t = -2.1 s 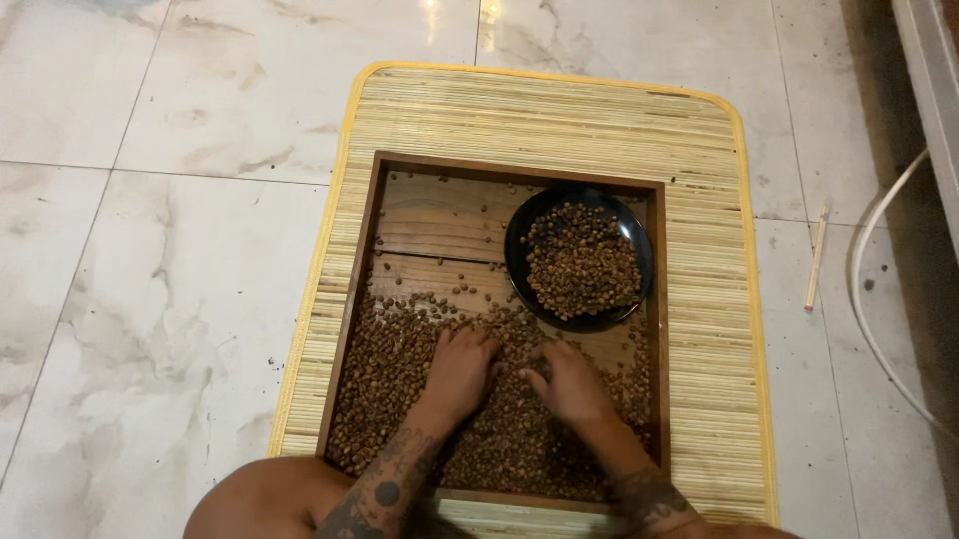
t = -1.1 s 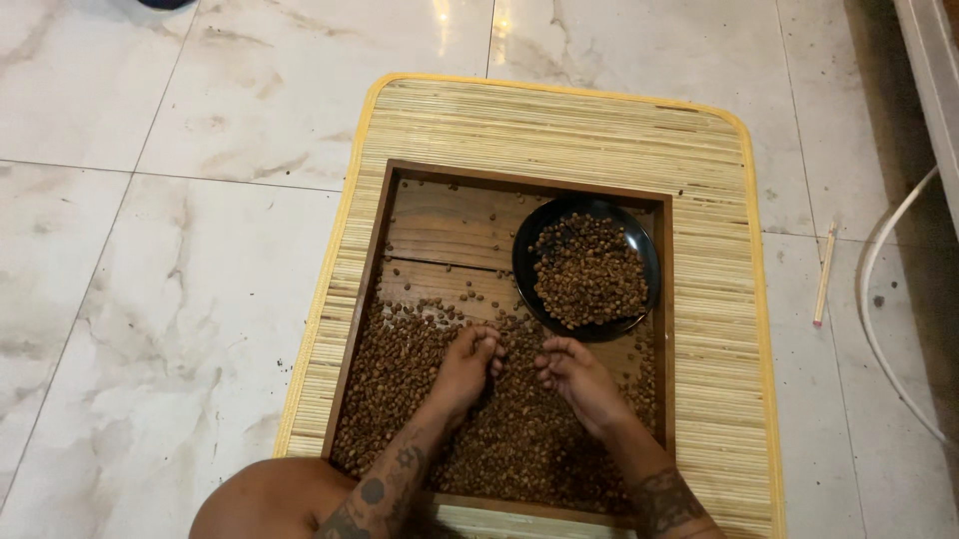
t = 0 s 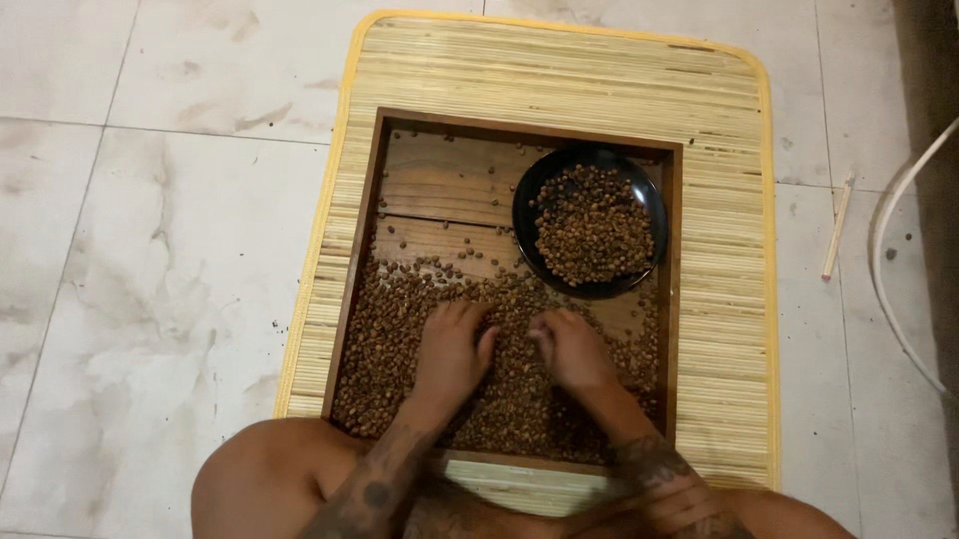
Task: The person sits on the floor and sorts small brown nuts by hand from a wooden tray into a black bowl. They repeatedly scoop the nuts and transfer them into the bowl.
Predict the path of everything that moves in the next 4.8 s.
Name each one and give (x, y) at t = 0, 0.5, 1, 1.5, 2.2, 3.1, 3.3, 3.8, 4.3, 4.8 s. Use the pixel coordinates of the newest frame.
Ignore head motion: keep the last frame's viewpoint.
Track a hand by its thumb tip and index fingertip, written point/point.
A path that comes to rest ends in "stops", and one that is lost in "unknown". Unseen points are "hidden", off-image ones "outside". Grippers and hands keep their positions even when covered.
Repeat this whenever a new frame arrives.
small brown nuts: (506, 374) (516, 372) (518, 368) (521, 373) (548, 372) (532, 366) (532, 369) (532, 376) (495, 362) (497, 360)
left hand: (495, 327)/(491, 308) (506, 324)/(506, 312) (514, 302)/(510, 300) (522, 312)/(524, 304) (527, 329)/(523, 328) (530, 289)/(529, 278) (547, 285)/(539, 278) (532, 328)/(528, 330) (473, 280)/(466, 275) (486, 289)/(498, 282)
right hand: (534, 334)/(536, 328) (555, 323)/(542, 305) (547, 324)/(548, 312) (558, 312)/(553, 320) (642, 274)/(628, 254) (561, 326)/(559, 303) (563, 323)/(559, 303) (549, 322)/(546, 310) (544, 327)/(546, 322) (536, 325)/(536, 309)

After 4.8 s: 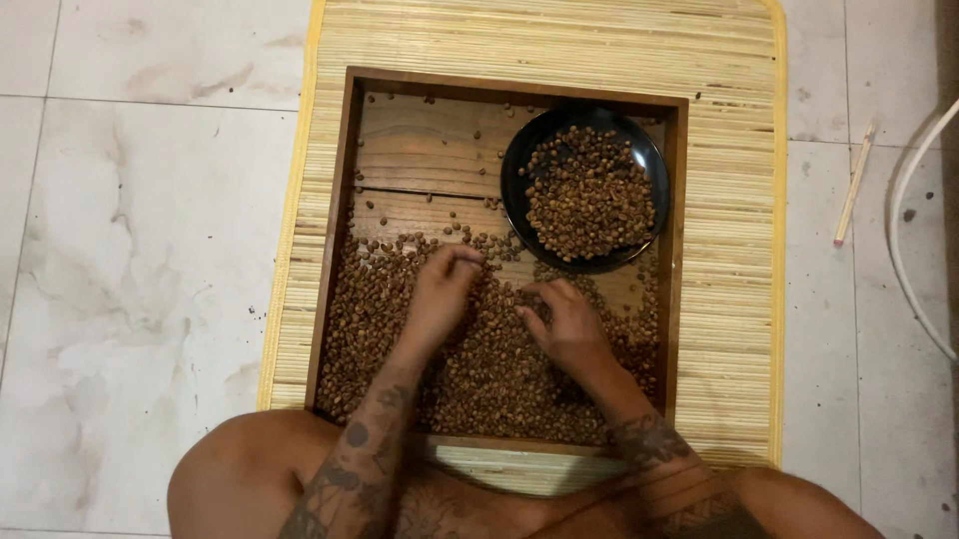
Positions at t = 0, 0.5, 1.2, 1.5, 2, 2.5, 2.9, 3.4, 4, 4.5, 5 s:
small brown nuts: (485, 347) (506, 362) (489, 349) (504, 351) (534, 354) (541, 361) (522, 356) (501, 350) (506, 358) (498, 351) (506, 358)
left hand: (471, 272)/(483, 264) (515, 298)/(513, 295) (479, 265)/(486, 272) (493, 298)/(488, 295) (525, 248)/(542, 262) (590, 272)/(579, 262) (500, 284)/(497, 254) (519, 275)/(494, 226) (546, 310)/(537, 260) (479, 258)/(479, 232) (521, 288)/(510, 242)
right hand: (526, 308)/(526, 290) (528, 312)/(530, 295) (527, 315)/(523, 309) (548, 282)/(543, 283) (638, 251)/(631, 230) (599, 268)/(592, 258) (583, 272)/(575, 267) (579, 295)/(577, 295) (593, 293)/(596, 297) (589, 298)/(592, 297) (593, 297)/(595, 289)

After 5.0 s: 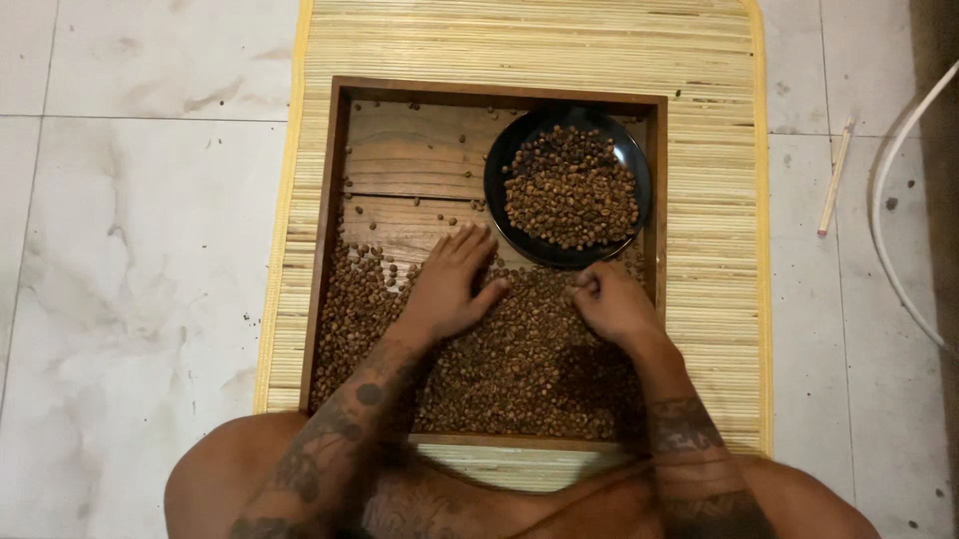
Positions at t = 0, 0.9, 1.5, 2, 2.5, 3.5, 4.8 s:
small brown nuts: (494, 353) (470, 359) (489, 361) (490, 355) (496, 353) (519, 348) (504, 345)
left hand: (507, 284)/(495, 240) (441, 295)/(445, 268) (487, 280)/(496, 261) (472, 276)/(478, 274) (479, 303)/(470, 293) (526, 232)/(518, 209) (499, 292)/(493, 286)
right hand: (579, 292)/(581, 284) (521, 317)/(520, 294) (518, 317)/(514, 303) (526, 307)/(523, 296) (546, 277)/(528, 286) (646, 238)/(638, 206) (545, 291)/(542, 292)

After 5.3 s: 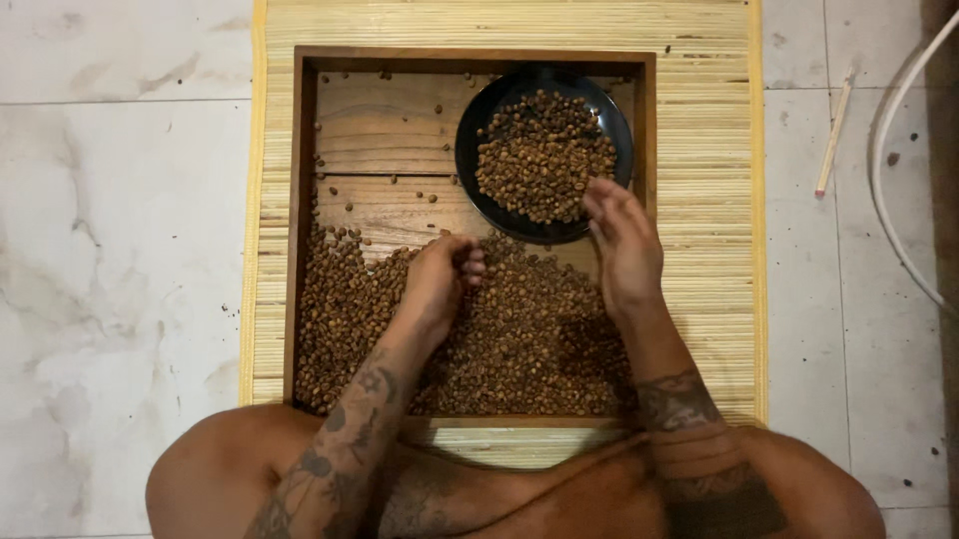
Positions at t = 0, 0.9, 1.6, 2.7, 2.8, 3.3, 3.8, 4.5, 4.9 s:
small brown nuts: (498, 329) (485, 328) (487, 328) (480, 327) (477, 327) (482, 323) (496, 328) (480, 330) (477, 325)
left hand: (467, 241)/(478, 245) (445, 280)/(450, 268) (460, 268)/(461, 260) (433, 267)/(448, 265) (420, 255)/(435, 256) (437, 249)/(442, 255) (495, 233)/(497, 206) (459, 283)/(457, 265) (443, 264)/(452, 254)
right hand: (610, 200)/(597, 179) (535, 256)/(523, 257) (584, 223)/(573, 190) (551, 274)/(535, 261) (539, 257)/(530, 258) (546, 253)/(539, 250) (586, 231)/(571, 206) (519, 280)/(525, 277) (540, 272)/(528, 262)

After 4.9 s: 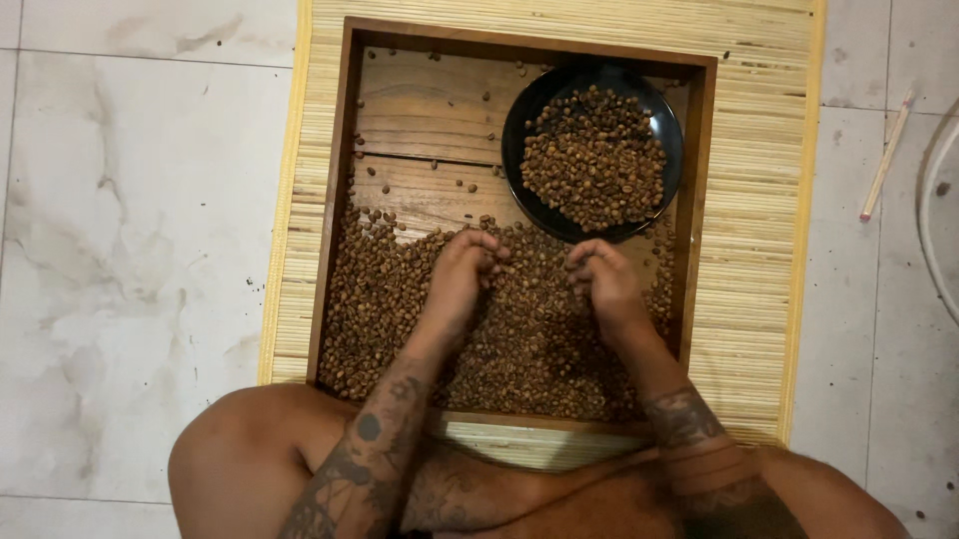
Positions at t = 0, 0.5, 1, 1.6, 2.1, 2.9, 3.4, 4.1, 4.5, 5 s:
small brown nuts: (515, 323) (524, 327) (547, 329) (521, 324) (518, 325) (520, 326) (516, 333) (534, 328) (533, 333) (524, 329)
left hand: (487, 258)/(497, 249) (509, 285)/(502, 281) (556, 229)/(562, 235) (501, 296)/(499, 289) (486, 268)/(496, 269) (487, 304)/(487, 282) (508, 290)/(510, 271) (524, 253)/(533, 260) (532, 267)/(521, 245) (513, 292)/(513, 286)
right hand: (583, 274)/(570, 263) (589, 252)/(580, 247) (622, 226)/(615, 214) (565, 259)/(560, 264) (630, 222)/(612, 206) (567, 260)/(563, 257) (538, 293)/(544, 286) (679, 226)/(667, 197) (572, 267)/(574, 250) (546, 289)/(547, 276)

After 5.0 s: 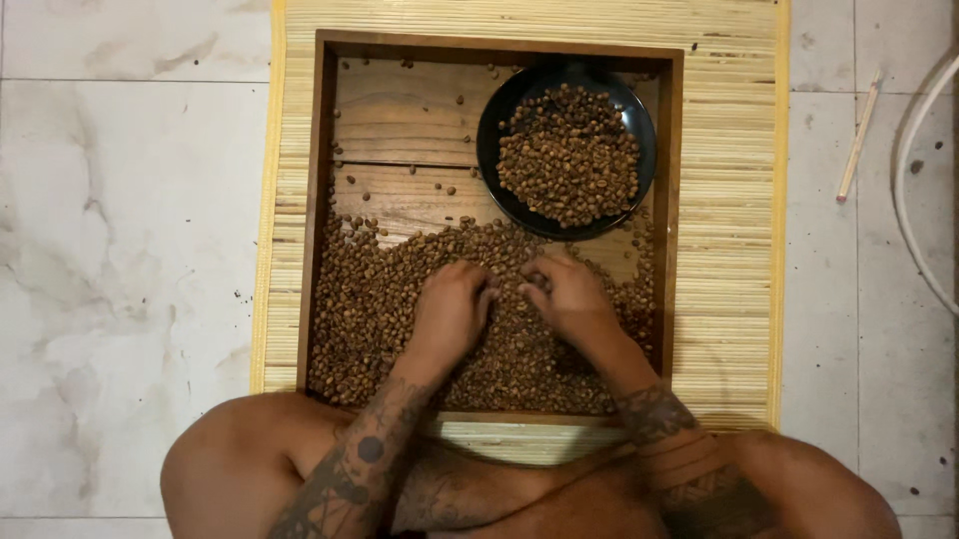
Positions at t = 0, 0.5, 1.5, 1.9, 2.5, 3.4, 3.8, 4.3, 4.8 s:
left hand: (492, 291)/(493, 284) (455, 251)/(469, 258) (447, 286)/(447, 269) (451, 258)/(473, 244) (492, 281)/(485, 280) (488, 290)/(485, 288) (470, 249)/(468, 269) (487, 266)/(484, 275) (489, 270)/(479, 294)
right hand: (526, 286)/(526, 273) (546, 271)/(535, 264) (523, 268)/(521, 264) (545, 254)/(528, 249) (529, 272)/(535, 271) (580, 228)/(576, 213) (541, 272)/(540, 272) (527, 280)/(527, 285) (629, 218)/(598, 187)

